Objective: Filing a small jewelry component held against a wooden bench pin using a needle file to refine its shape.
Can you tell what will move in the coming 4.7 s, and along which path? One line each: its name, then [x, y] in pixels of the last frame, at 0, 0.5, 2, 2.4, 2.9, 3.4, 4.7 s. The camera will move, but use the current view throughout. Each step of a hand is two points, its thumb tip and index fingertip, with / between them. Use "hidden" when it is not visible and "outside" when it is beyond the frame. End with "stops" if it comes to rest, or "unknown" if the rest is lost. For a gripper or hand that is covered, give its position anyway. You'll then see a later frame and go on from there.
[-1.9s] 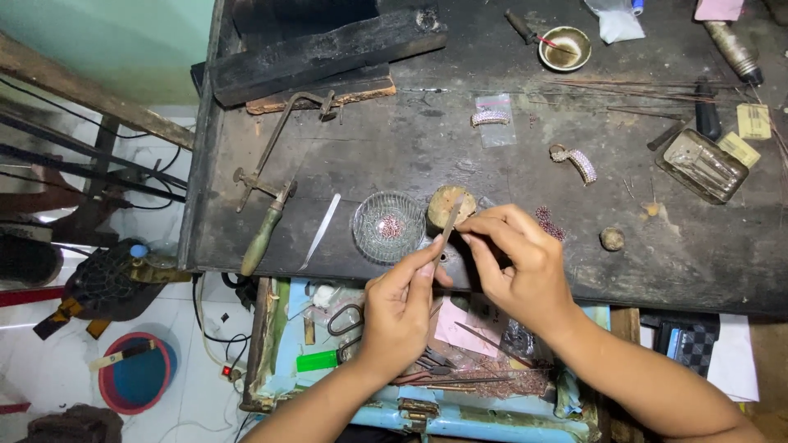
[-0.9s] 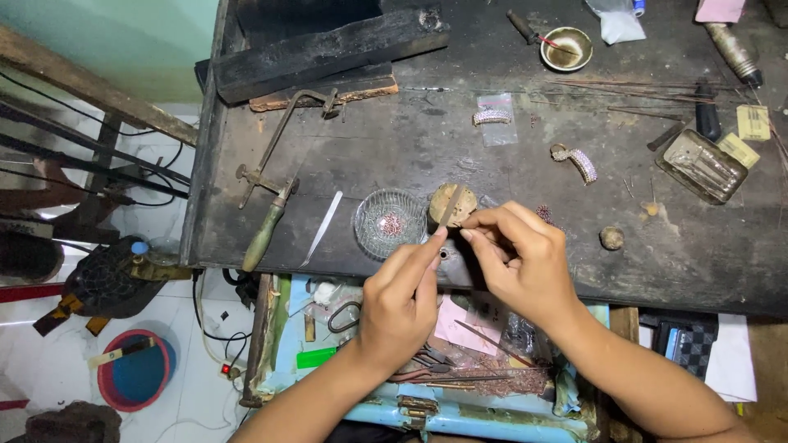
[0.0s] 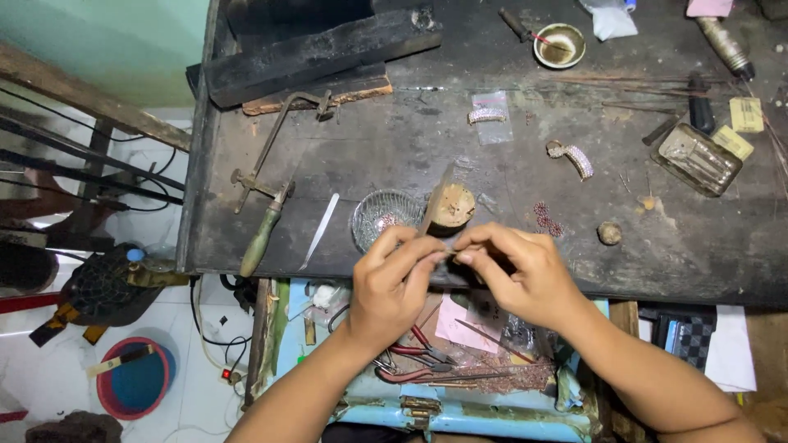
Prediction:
flat metal needle file: [430, 214] [364, 196] [426, 231] [427, 233] [431, 253] [438, 246] [439, 251]
small metal jewelry piece: [451, 252] [484, 260] hidden hidden hidden hidden hidden
small metal jewelry piece: hidden hidden [452, 264] [453, 261] [456, 226] stops
left hand: [436, 251]/[444, 247] [373, 227]/[384, 210] [436, 259]/[447, 259] [440, 258]/[451, 252] [414, 281]/[427, 254] [423, 281]/[433, 250] [426, 294]/[433, 264]
right hand: [464, 250]/[456, 246] [498, 261]/[491, 258] [468, 263]/[462, 262] [467, 259]/[463, 257] [466, 231]/[462, 225] [465, 230]/[459, 223] [467, 232]/[475, 228]

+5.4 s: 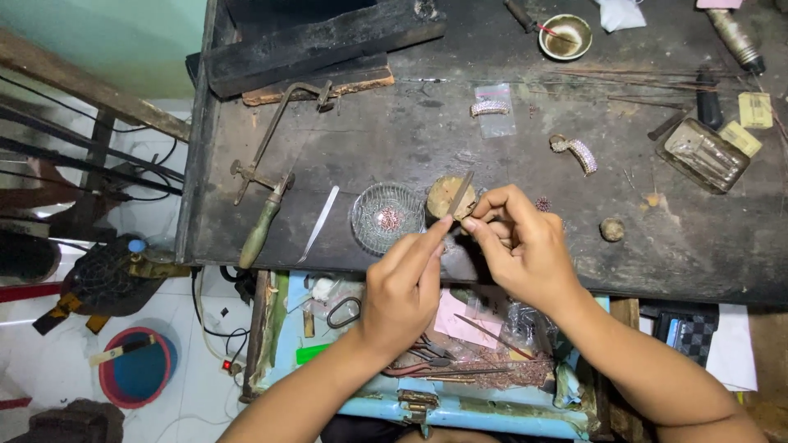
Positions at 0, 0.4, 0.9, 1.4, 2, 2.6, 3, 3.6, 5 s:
flat metal needle file: [449, 213] [442, 207] [387, 200] [373, 195] [398, 212] [426, 222] [420, 223] [430, 253] [442, 227]
small metal jewelry piece: [461, 220] [462, 217] [472, 240] [484, 249] hidden hidden hidden hidden hidden
small metal jewelry piece: hidden hidden hidden hidden hidden [446, 259] [445, 254] [454, 219] [456, 220]
left hand: [435, 249]/[451, 224] [429, 239]/[450, 217] [398, 234]/[411, 227] [386, 230]/[392, 210] [412, 245]/[422, 231] [443, 265]/[447, 255] [438, 259]/[444, 249] [411, 283]/[425, 253] [427, 255]/[444, 230]
right hand: [480, 220]/[482, 218] [478, 216]/[479, 213] [483, 235]/[474, 230] [492, 250]/[486, 246] [486, 250]/[476, 247] [469, 263]/[453, 259] [455, 258]/[455, 252] [465, 227]/[459, 218] [472, 221]/[463, 222]

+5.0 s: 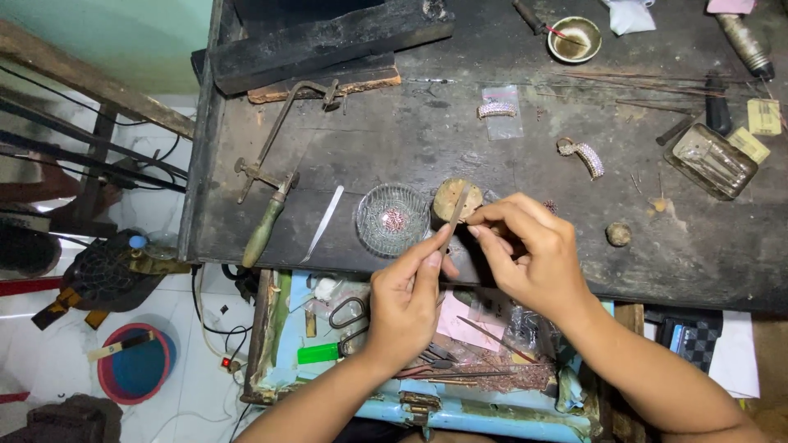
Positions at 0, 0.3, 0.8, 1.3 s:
right hand: [480, 225]/[471, 225] [482, 224]/[474, 224] [475, 227]/[479, 225] [478, 223]/[494, 221]

